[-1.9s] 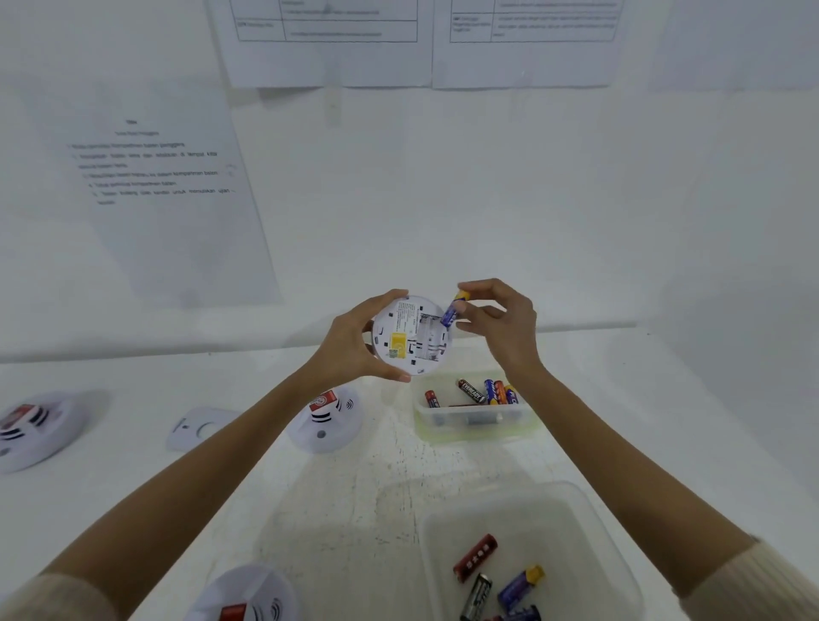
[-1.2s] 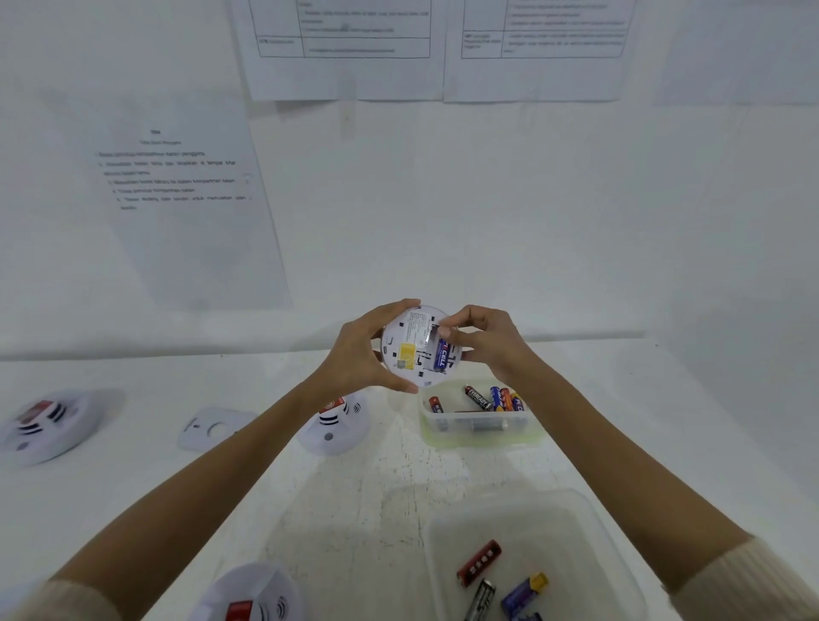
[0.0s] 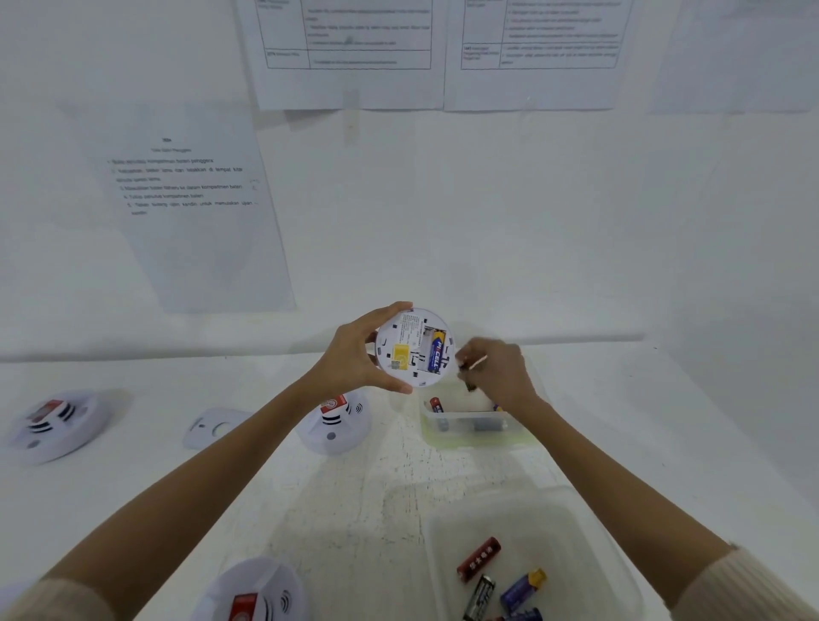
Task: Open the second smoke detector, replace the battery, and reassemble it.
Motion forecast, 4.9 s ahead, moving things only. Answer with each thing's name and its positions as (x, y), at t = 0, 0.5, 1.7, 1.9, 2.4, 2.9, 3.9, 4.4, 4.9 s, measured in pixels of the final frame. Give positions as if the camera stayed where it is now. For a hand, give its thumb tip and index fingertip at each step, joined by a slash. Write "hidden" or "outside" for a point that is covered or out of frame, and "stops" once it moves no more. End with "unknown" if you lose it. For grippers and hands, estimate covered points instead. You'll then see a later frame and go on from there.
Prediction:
white round smoke detector: (415, 347) (417, 337) (418, 345) (398, 348) (261, 362) (153, 392) (106, 383) (99, 381) (109, 390)
blue and yellow battery: (436, 351) (443, 328) (443, 348) (422, 349) (286, 361) (176, 392) (137, 389) hidden hidden
black battery: (468, 379) (432, 331) (432, 348) (411, 350) (258, 365) (126, 396) (75, 393) hidden hidden
white detector back cover plate: (215, 429) (215, 429) (215, 429) (215, 429) (215, 429) (215, 429) (124, 357) (76, 383) (89, 392)
left hand: (413, 390)/(409, 307) (419, 379)/(412, 298) (420, 389)/(411, 306) (399, 390)/(390, 308) (260, 408)/(253, 320) (148, 442)/(144, 353) (109, 430)/(103, 342) (99, 425)/(110, 338) (104, 436)/(118, 347)
right hand: (462, 372)/(459, 363) (435, 352)/(437, 354) (426, 384)/(440, 305) (409, 391)/(417, 308) (281, 404)/(282, 317) (166, 433)/(183, 346) (124, 375)/(148, 323) (88, 405)/(98, 376) (104, 412)/(111, 385)

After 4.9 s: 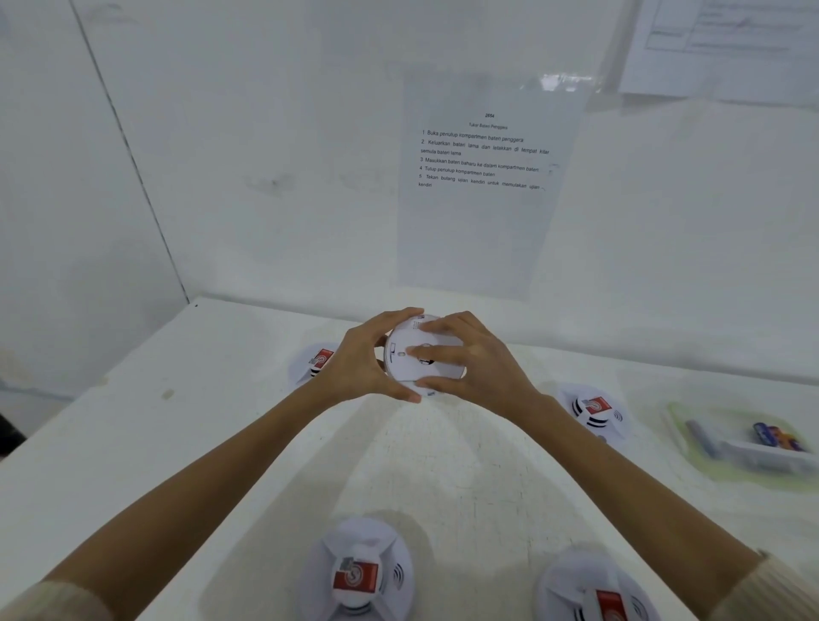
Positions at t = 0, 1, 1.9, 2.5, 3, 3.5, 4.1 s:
white round smoke detector: (421, 353) (432, 352) (431, 345) (435, 350) (438, 341) (447, 346) (445, 345)
white detector back cover plate: (424, 353) (434, 349) (434, 343) (439, 348) (441, 340) (449, 343) (447, 344)
left hand: (424, 397)/(422, 312) (431, 397)/(430, 312) (436, 390)/(430, 303) (437, 394)/(438, 306) (439, 386)/(435, 298) (443, 392)/(441, 301) (443, 392)/(438, 304)
right hand: (419, 373)/(412, 348) (440, 376)/(434, 318) (421, 367)/(422, 315) (434, 372)/(438, 315) (437, 373)/(443, 302) (459, 376)/(470, 316) (458, 371)/(468, 314)

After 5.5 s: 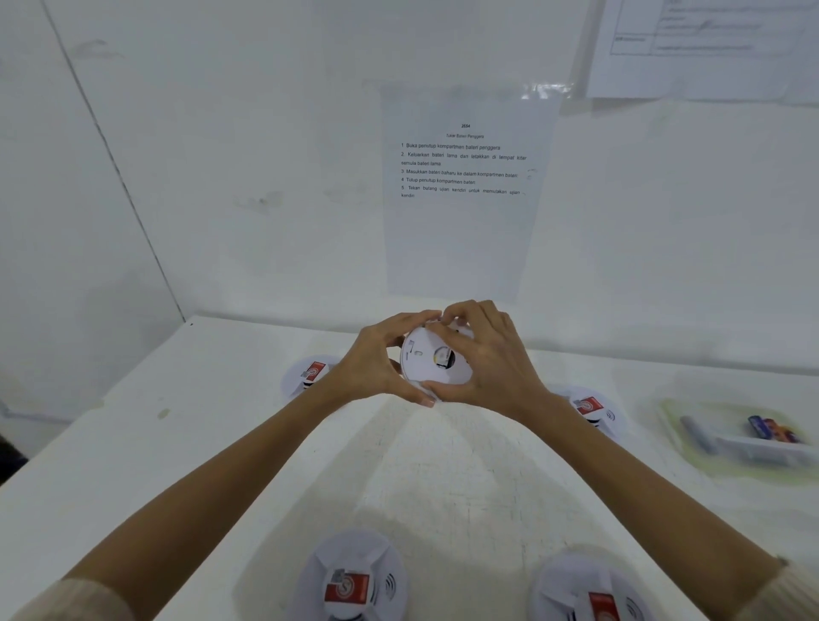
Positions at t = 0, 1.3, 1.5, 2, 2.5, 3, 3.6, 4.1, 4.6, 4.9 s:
white round smoke detector: (438, 359) (428, 354) (427, 358) (434, 362) (424, 350) (429, 350) (434, 350) (429, 347) (441, 348) (435, 351)
white detector back cover plate: (442, 356) (456, 340) (463, 348) (448, 350) (432, 343) (431, 346) (436, 348) (431, 344) (442, 345) (436, 348)
left hand: (435, 409)/(439, 318) (432, 397)/(423, 311) (431, 401)/(425, 315) (435, 401)/(429, 317) (429, 390)/(414, 308) (432, 392)/(423, 308) (434, 395)/(426, 307) (430, 390)/(419, 305) (437, 395)/(428, 305) (432, 396)/(422, 310)
right hand: (419, 382)/(432, 325) (444, 337)/(476, 302) (457, 341)/(466, 313) (433, 338)/(432, 310) (419, 365)/(423, 328) (429, 376)/(417, 348) (438, 373)/(438, 313) (429, 373)/(438, 314) (439, 372)/(449, 311) (429, 374)/(448, 313)

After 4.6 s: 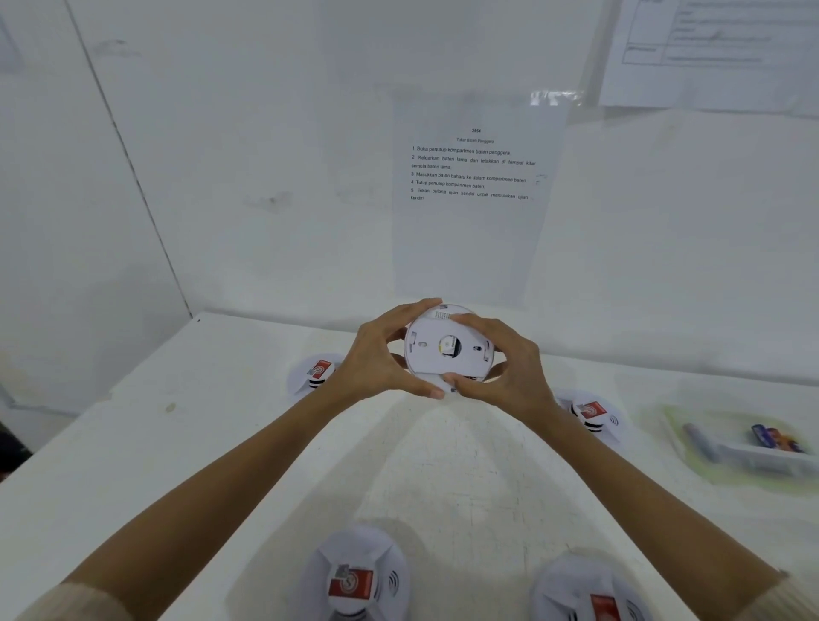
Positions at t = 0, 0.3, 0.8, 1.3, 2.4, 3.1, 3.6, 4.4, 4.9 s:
white round smoke detector: (448, 348) (441, 351) (438, 350) (446, 347) (443, 361) (462, 339) stops
left hand: (443, 395)/(435, 306) (438, 396)/(429, 310) (437, 394)/(431, 308) (444, 393)/(442, 304) (423, 339)/(429, 344) (431, 312)/(445, 317) (449, 365)/(439, 298) (453, 382)/(447, 299) (451, 380)/(445, 298)
right hand: (445, 372)/(457, 313) (435, 374)/(456, 315) (426, 373)/(433, 312) (425, 368)/(444, 313) (465, 346)/(460, 323) (490, 323)/(470, 298) (454, 361)/(477, 299) (454, 372)/(476, 297) (455, 369)/(479, 295)

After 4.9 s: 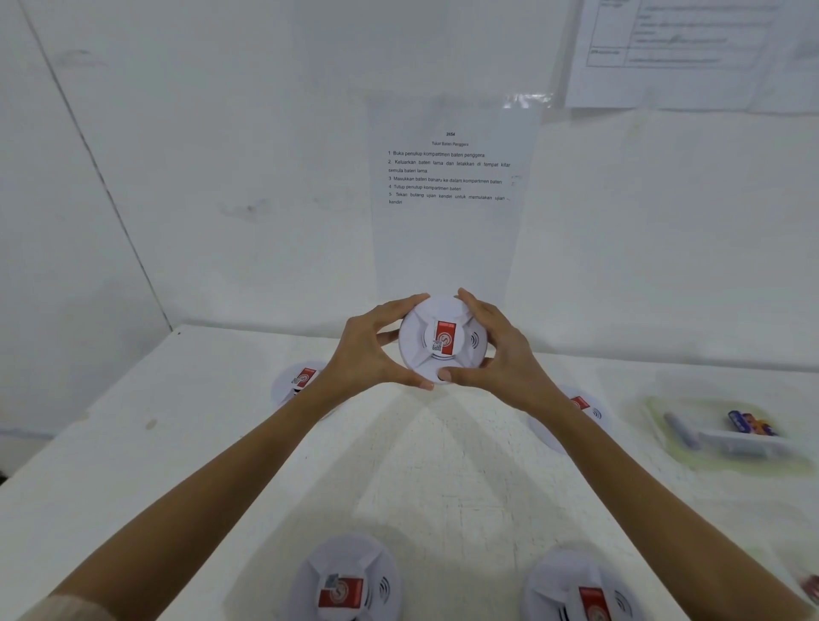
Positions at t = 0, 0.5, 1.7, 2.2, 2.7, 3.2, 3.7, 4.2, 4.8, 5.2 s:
white round smoke detector: (443, 339) (442, 338) (444, 338) (444, 341) (443, 341) (443, 343) (444, 344) (446, 344) (441, 386) (435, 406)
left hand: (435, 382)/(426, 301) (432, 381)/(425, 300) (430, 384)/(426, 300) (432, 385)/(427, 300) (432, 383)/(427, 299) (430, 388)/(430, 301) (433, 387)/(434, 302) (433, 385)/(432, 301) (427, 424)/(428, 352) (425, 440)/(425, 374)
right hand: (439, 372)/(460, 296) (439, 370)/(460, 297) (447, 384)/(461, 300) (448, 385)/(462, 299) (449, 388)/(465, 299) (447, 389)/(462, 300) (449, 387)/(465, 303) (450, 388)/(465, 302) (448, 431)/(455, 355) (443, 448)/(451, 382)

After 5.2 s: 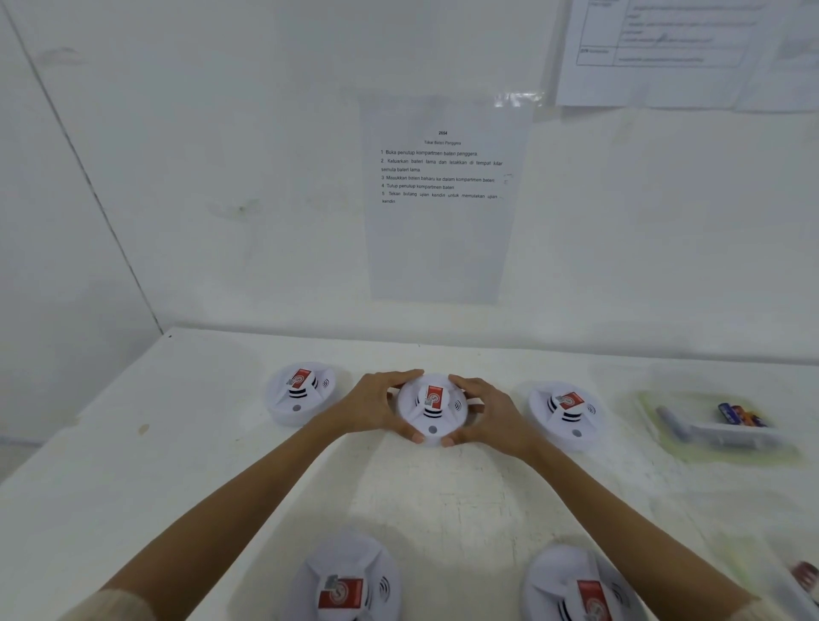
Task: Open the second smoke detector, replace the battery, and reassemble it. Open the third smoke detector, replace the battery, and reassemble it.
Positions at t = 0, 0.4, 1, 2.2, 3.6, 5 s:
white round smoke detector: (302, 391) (302, 391) (289, 393) (282, 363) (285, 367) (290, 364)
left hand: (422, 439)/(420, 373) (413, 426)/(411, 365) (303, 413)/(293, 358) (296, 394)/(266, 312) (312, 409)/(297, 326) (318, 406)/(302, 321)
right hand: (440, 447)/(447, 380) (437, 432)/(448, 372) (316, 421)/(326, 359) (316, 361)/(324, 353) (309, 396)/(306, 336) (320, 393)/(320, 333)

